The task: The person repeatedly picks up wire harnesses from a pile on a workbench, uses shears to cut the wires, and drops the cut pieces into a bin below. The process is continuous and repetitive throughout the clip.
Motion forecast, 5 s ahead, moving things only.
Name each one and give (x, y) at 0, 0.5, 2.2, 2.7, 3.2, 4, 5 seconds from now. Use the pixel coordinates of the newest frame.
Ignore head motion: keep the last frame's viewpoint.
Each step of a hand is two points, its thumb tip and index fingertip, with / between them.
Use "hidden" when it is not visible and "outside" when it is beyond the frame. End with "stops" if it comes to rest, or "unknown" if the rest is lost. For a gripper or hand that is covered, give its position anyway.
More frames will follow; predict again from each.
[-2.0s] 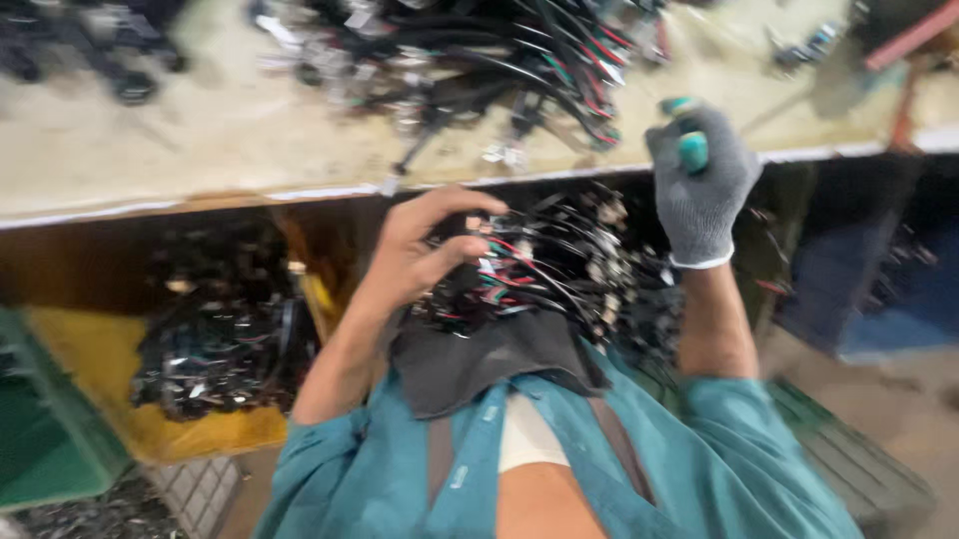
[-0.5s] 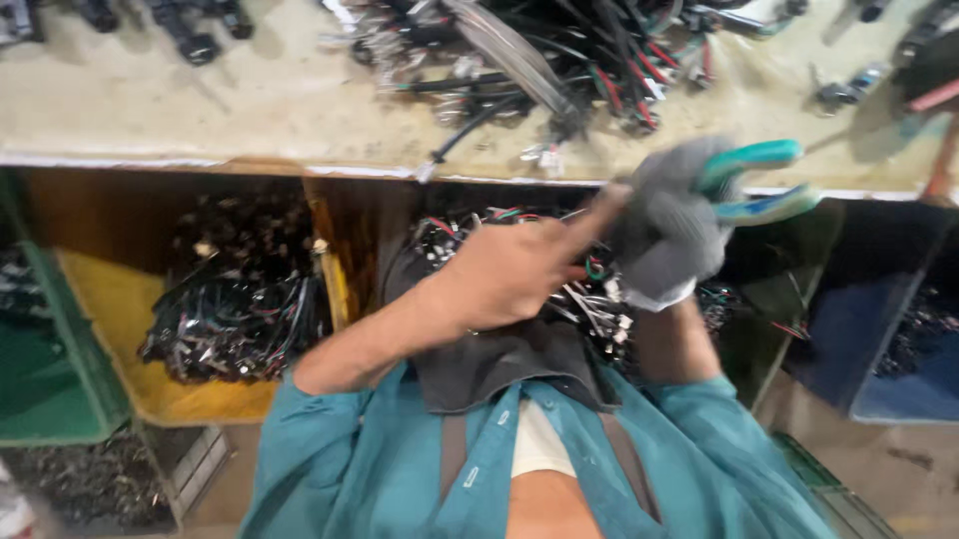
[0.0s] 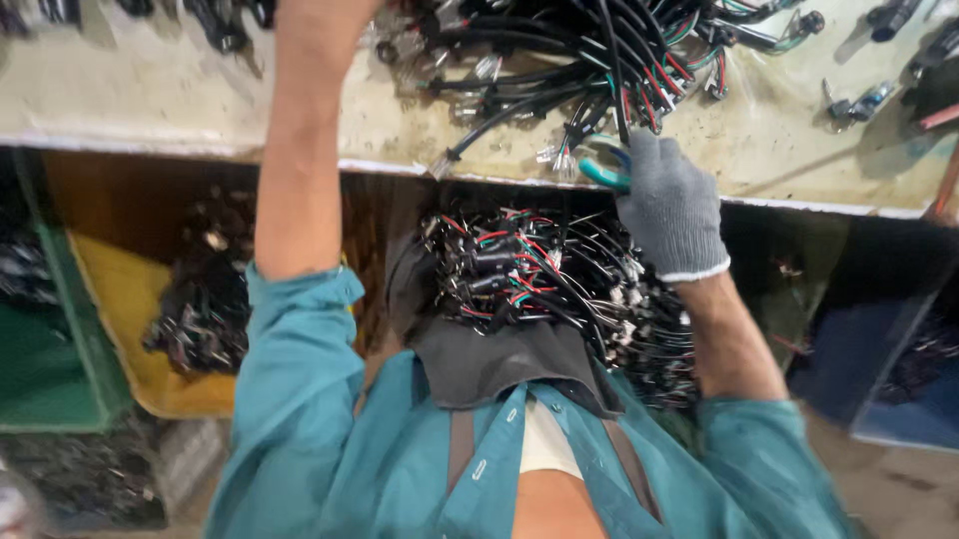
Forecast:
teal-handled pliers: (605, 162) (644, 165) (763, 140) (586, 182) (643, 147) (834, 288) (721, 126)
black wire harness: (614, 60) (634, 56) (604, 298) hidden hidden hidden hidden
black wire harness: hidden hidden hidden (603, 62) (592, 48) (478, 126) hidden
black cylindrical switch housing: hidden outside (544, 259) hidden hidden hidden hidden
right hand: (625, 170)/(639, 142) (628, 170)/(646, 146) (696, 134)/(690, 135) (610, 186)/(613, 164) (635, 148)/(648, 123) (616, 254)/(634, 234) (644, 145)/(657, 132)

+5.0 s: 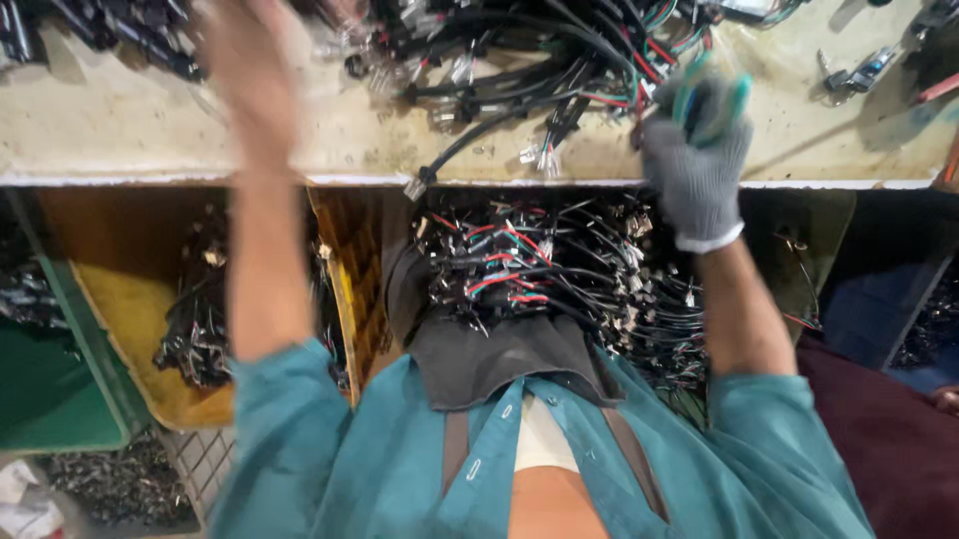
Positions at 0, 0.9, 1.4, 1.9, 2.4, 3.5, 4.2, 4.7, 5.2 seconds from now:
teal-handled pliers: (707, 102) (709, 123) (609, 159) (640, 142) (600, 208) (587, 135) (610, 146) (558, 297) (772, 224)
black wire harness: (607, 42) (531, 108) (545, 323) (545, 323) hidden hidden hidden hidden hidden
black wire harness: hidden hidden (562, 50) (588, 54) (528, 112) hidden hidden hidden hidden
black wire harness: (482, 129) (482, 129) (482, 129) (482, 129) (482, 129) (502, 123) (516, 115) (514, 134) (468, 164)
black cylindrical switch housing: hidden hidden hidden (231, 7) (512, 231) hidden hidden hidden hidden
black cylindrical switch housing: hidden hidden hidden hidden hidden hidden hidden (512, 227) (519, 249)
left hand: (345, 42)/(350, 23) (552, 275)/(575, 197) (377, 99)/(388, 90) outside (535, 232)/(537, 188) unknown
right hand: (629, 128)/(642, 113) (619, 139)/(619, 126) (616, 148)/(633, 125) (619, 154)/(620, 113) (560, 208)/(561, 199) (598, 144)/(604, 92) (608, 149)/(622, 108) (560, 247)/(552, 237) (600, 212)/(598, 213)

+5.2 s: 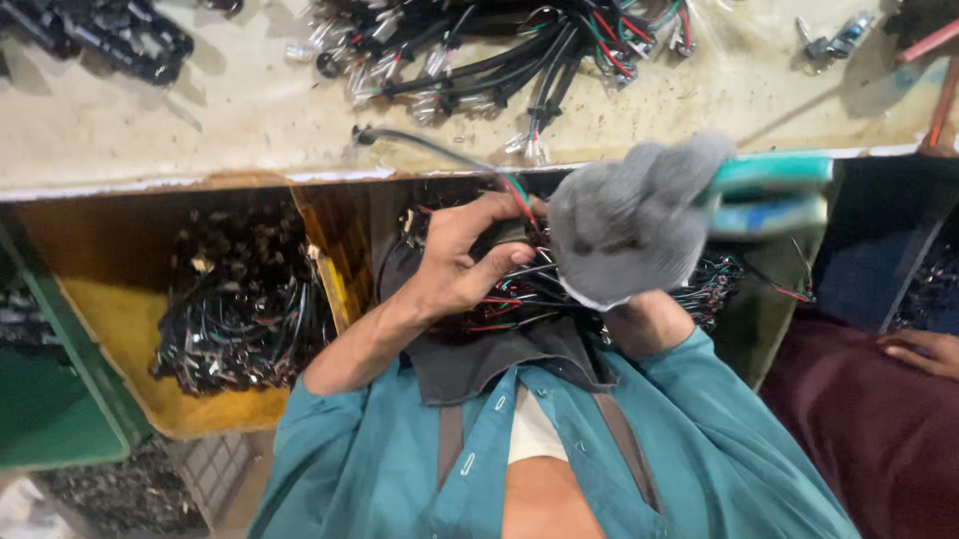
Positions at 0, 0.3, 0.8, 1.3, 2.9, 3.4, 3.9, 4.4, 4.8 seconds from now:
teal-handled pliers: (757, 196) (649, 66) (568, 130) (537, 275) (571, 131) (596, 277) (612, 159) (752, 216) (590, 115)
black wire harness: (447, 153) (541, 267) hidden hidden hidden hidden hidden hidden hidden
black wire harness: hidden hidden (549, 28) (517, 78) (543, 317) (543, 317) (543, 317) hidden hidden
black wire harness: hidden hidden hidden hidden (525, 24) (537, 88) (454, 171) (459, 161) (535, 319)
black cylindrical switch housing: hidden hidden outside (505, 200) hidden hidden hidden hidden hidden
black cylindrical switch housing: hidden hidden hidden hidden hidden (509, 200) (518, 192) (515, 236) hidden
left hand: (530, 254)/(534, 200) (480, 265)/(514, 209) outside (529, 218)/(533, 184) outside (521, 220)/(533, 185) (525, 210)/(527, 177) (547, 245)/(548, 205) (396, 150)/(414, 109)
right hand: (584, 194)/(582, 195) (622, 77)/(632, 60) (593, 135)/(596, 104) (553, 223)/(547, 211) (576, 138)/(597, 92) (556, 228)/(548, 201) (548, 193)/(541, 173) (595, 192)/(598, 162) (611, 105)/(619, 85)

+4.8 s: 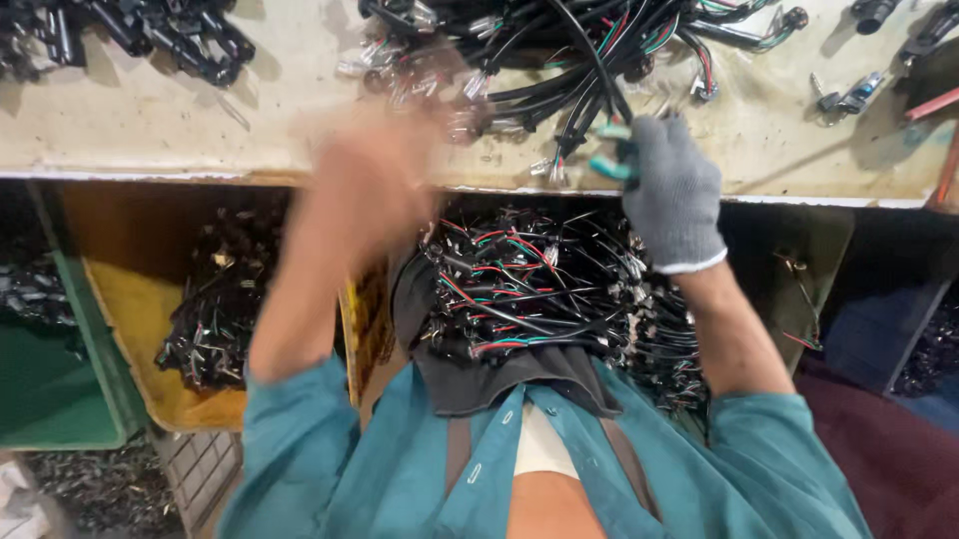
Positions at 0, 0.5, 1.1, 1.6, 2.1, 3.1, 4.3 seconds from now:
teal-handled pliers: (613, 151) (614, 157) (626, 159) (573, 302) (763, 277) (571, 167) (506, 313)
black wire harness: (590, 52) (596, 66) (607, 55) (569, 128) (547, 165) hidden hidden
black cylindrical switch housing: hidden hidden (256, 8) (525, 236) (528, 263) hidden hidden
left hand: (429, 167)/(450, 131) (311, 23)/outside (283, 24)/outside (546, 251)/(567, 218) (558, 271)/(567, 227) outside (518, 250)/(536, 223)
right hand: (634, 143)/(643, 126) (616, 159)/(630, 144) (614, 162)/(631, 139) (561, 265)/(564, 242) (678, 247)/(667, 276) (576, 146)/(589, 116) (528, 272)/(525, 254)

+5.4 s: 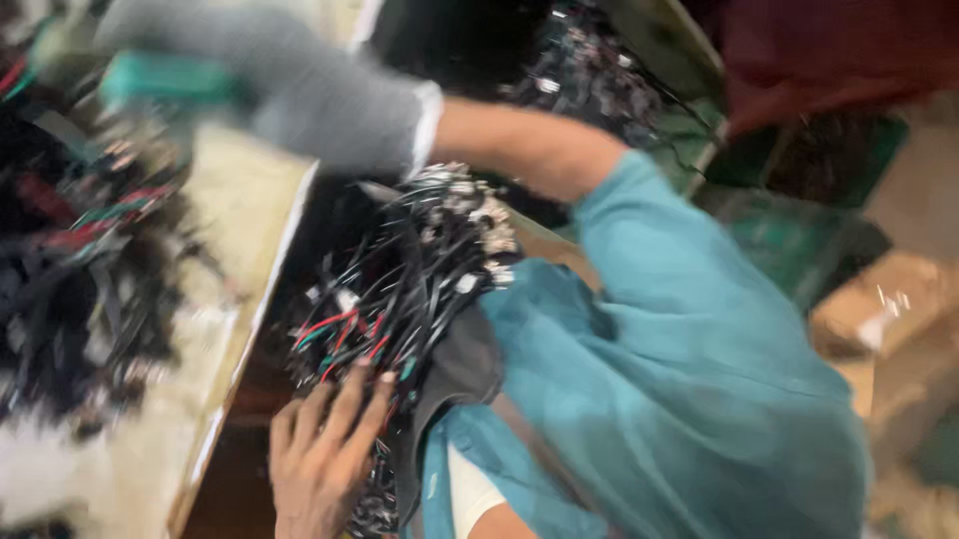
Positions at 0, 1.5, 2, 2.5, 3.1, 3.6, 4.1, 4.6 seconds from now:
teal-handled pliers: (168, 84) (186, 239) (230, 224) (237, 187) (238, 298) (77, 132) (258, 242) (205, 174)
black wire harness: hidden outside (40, 184) (45, 163) (55, 318) (180, 286) hidden hidden
black wire harness: hidden hidden hidden hidden hidden hidden (69, 208) (34, 262)
black cylindrical switch housing: hidden hidden outside (72, 413) (241, 371) hidden hidden hidden
black cylindrical switch housing: hidden hidden hidden hidden outside outside outside (116, 489)
right hand: (186, 131)/(134, 73) (158, 238)/(118, 229) (245, 211)/(209, 204) (243, 192)/(201, 170) (240, 334)/(238, 334) (116, 220)/(107, 209) (264, 209)/(207, 215) (210, 244)/(156, 206)

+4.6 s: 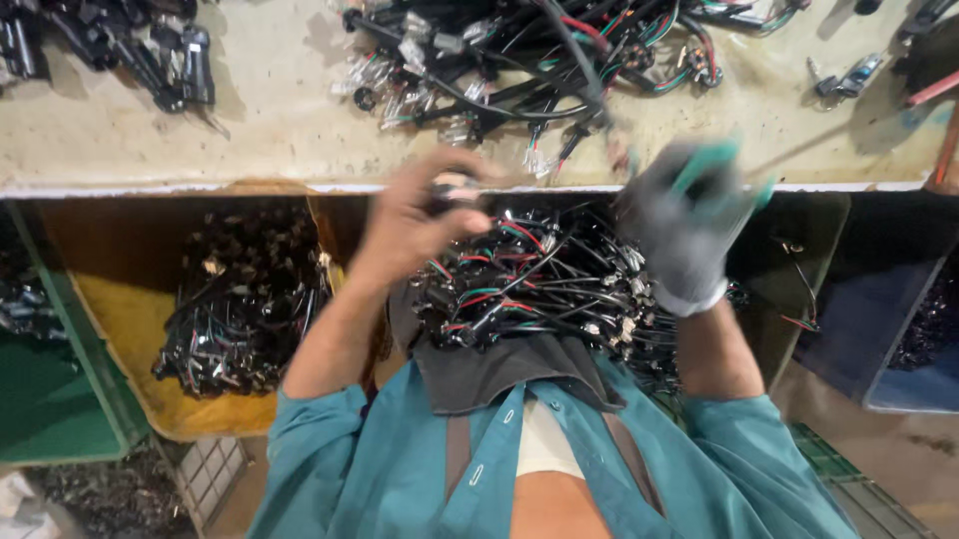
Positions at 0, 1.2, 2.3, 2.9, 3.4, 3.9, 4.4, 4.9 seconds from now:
teal-handled pliers: (722, 180) (837, 98) (629, 157) (543, 309) (757, 216) (614, 163) (712, 118) (767, 259)
black wire harness: (581, 67) (642, 318) hidden hidden hidden hidden hidden hidden
black wire harness: hidden hidden (597, 29) (564, 112) (539, 128) hidden hidden hidden
black wire harness: hidden hidden hidden hidden hidden (565, 29) (587, 50) (492, 116)
black cylindrical switch housing: hidden hidden (273, 15) (504, 231) (529, 259) hidden hidden hidden
black cylindrical switch housing: hidden hidden hidden hidden hidden hidden (409, 170) (514, 228)
left hand: (481, 216)/(468, 165) (617, 308)/(657, 287) (317, 19)/outside (537, 235)/(557, 199) (559, 275)/(562, 210) (352, 167)/(331, 109) (457, 200)/(420, 144) (542, 244)/(544, 206)
right hand: (644, 184)/(666, 145) (755, 101)/(768, 94) (622, 160)/(649, 111) (541, 259)/(531, 236) (615, 235)/(614, 211) (572, 160)/(598, 125) (618, 165)/(625, 155) (605, 237)/(613, 231)

